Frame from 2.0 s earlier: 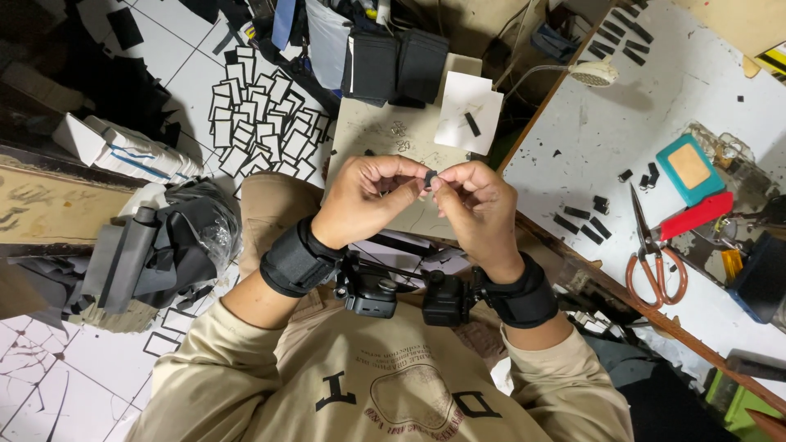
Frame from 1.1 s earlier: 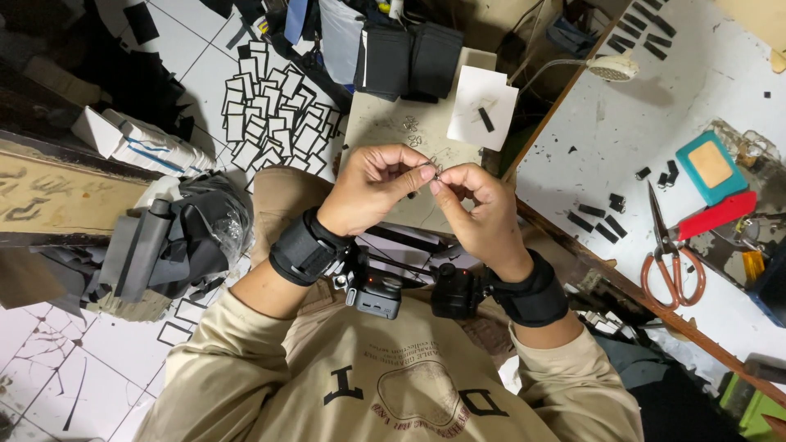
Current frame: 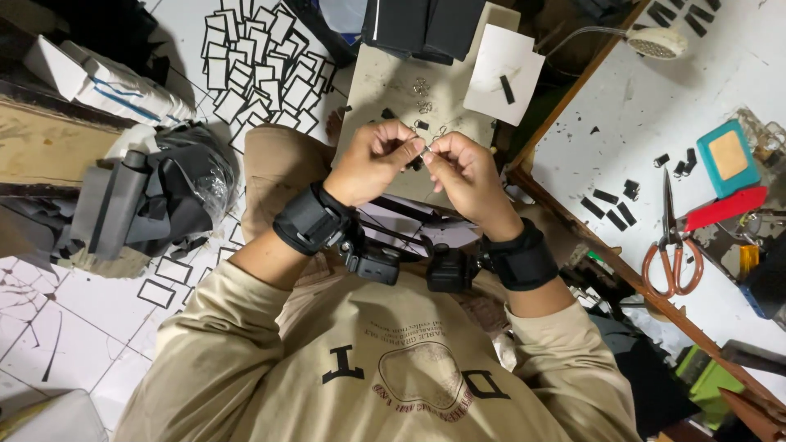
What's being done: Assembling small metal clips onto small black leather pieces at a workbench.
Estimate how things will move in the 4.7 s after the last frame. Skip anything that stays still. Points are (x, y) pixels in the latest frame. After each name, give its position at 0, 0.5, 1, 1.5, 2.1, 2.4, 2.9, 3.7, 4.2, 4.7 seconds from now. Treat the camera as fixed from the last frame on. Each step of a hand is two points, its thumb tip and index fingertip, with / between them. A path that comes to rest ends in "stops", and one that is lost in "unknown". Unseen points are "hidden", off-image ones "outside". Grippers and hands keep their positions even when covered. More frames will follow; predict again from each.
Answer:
small black leather tab with metal clip: (426, 147) (404, 142) hidden hidden hidden hidden hidden hidden hidden hidden
small black leather strip: (506, 88) (506, 88) (506, 88) (493, 90) (478, 91) (471, 92) (485, 114) (466, 144) stops
left hand: (421, 144)/(420, 154) (352, 119)/(353, 116) (364, 121)/(365, 120) (400, 127)/(397, 124) (428, 130)/(429, 131) (430, 133)/(431, 133) (424, 127)/(426, 126) (448, 139)/(455, 135) (448, 139)/(445, 146) (444, 128)/(449, 133)
right hand: (429, 159)/(428, 158) (406, 139)/(407, 142) (437, 116)/(446, 120) (489, 73)/(501, 73) (488, 75)/(491, 81) (471, 75)/(482, 70) (484, 125)/(481, 118) (467, 149)/(463, 143) (451, 154)/(453, 132) (451, 151)/(458, 133)

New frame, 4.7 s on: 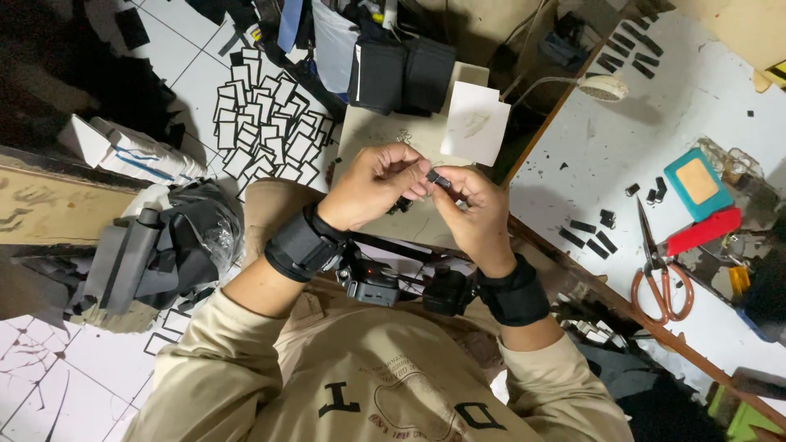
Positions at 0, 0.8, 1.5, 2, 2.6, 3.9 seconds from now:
left hand: (423, 169)/(429, 173) (423, 166)/(427, 155) (424, 180)/(432, 168) (426, 183)/(432, 167) (424, 184)/(431, 166) (431, 184)/(438, 166)
right hand: (433, 189)/(438, 172) (433, 193)/(430, 179) (440, 192)/(442, 187) (443, 188)/(447, 188) (442, 189)/(446, 189) (444, 184)/(450, 180)

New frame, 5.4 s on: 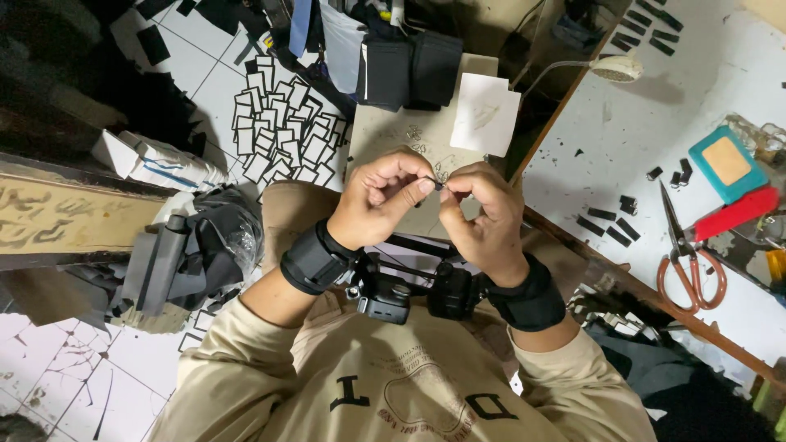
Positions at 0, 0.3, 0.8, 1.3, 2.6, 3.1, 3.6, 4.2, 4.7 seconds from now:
small black leather strip: (436, 183) (436, 181) (423, 173) hidden hidden hidden hidden hidden hidden
small black leather strip: (662, 47) (662, 47) (662, 47) hidden (643, 88) (642, 90) (640, 92) (648, 94) (699, 13)
small metal clip: (442, 185) (441, 184) (426, 174) hidden hidden hidden hidden hidden hidden
left hand: (428, 187)/(430, 184) (427, 187)/(433, 185) (415, 174)/(418, 176) (386, 165)/(382, 166) (396, 161)/(396, 162) (422, 190)/(424, 193) (429, 190)/(430, 190) (412, 145)/(412, 142) (396, 122)/(401, 116)
right hand: (446, 193)/(452, 192) (443, 195)/(450, 192) (430, 185)/(431, 184) (552, 144)/(555, 143) (655, 98)/(663, 91) (655, 111)/(663, 106) (650, 98)/(655, 94) (658, 98)/(664, 91) (707, 55)/(707, 56)

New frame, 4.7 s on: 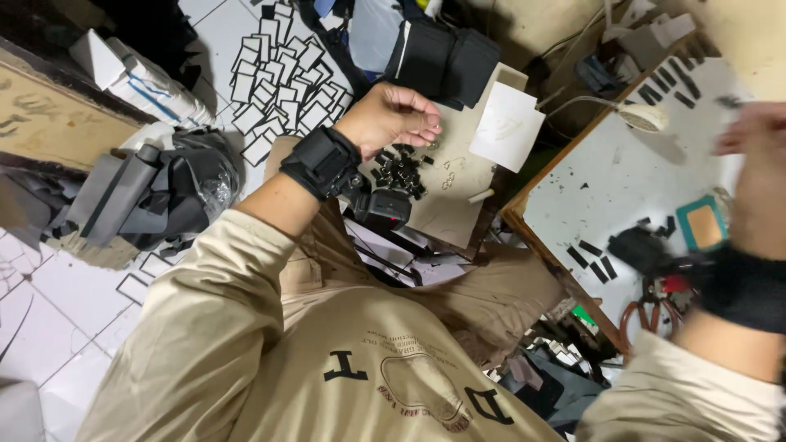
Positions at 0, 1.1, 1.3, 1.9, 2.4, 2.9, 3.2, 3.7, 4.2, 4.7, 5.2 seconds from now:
small black leather strip: (729, 102) (461, 180) (464, 177) (468, 182) (463, 177) (464, 176) (470, 181) (475, 185) (475, 185) (480, 183) (473, 180)
small metal clip: hidden (452, 173) (457, 172) (458, 181) (457, 177) (463, 169) (465, 173) (468, 175) (469, 177) (467, 182) (465, 186)
left hand: (430, 121)/(435, 117) (445, 172)/(461, 167) (444, 174)/(459, 168) (445, 175)/(446, 177) (442, 170)/(445, 169) (451, 176)/(460, 170) (453, 181)/(463, 177) (455, 185)/(467, 179) (457, 188)/(466, 182) (458, 193)/(469, 183) (450, 179)/(458, 177)
right hand: (724, 140)/(724, 141) (472, 184)/(474, 177) (471, 183)/(474, 176) (451, 188)/(458, 170) (449, 197)/(465, 172) (460, 194)/(462, 183) (465, 192)/(469, 189) (470, 190)/(471, 191) (469, 190)/(472, 190) (467, 190)/(476, 190) (462, 192)/(469, 190)

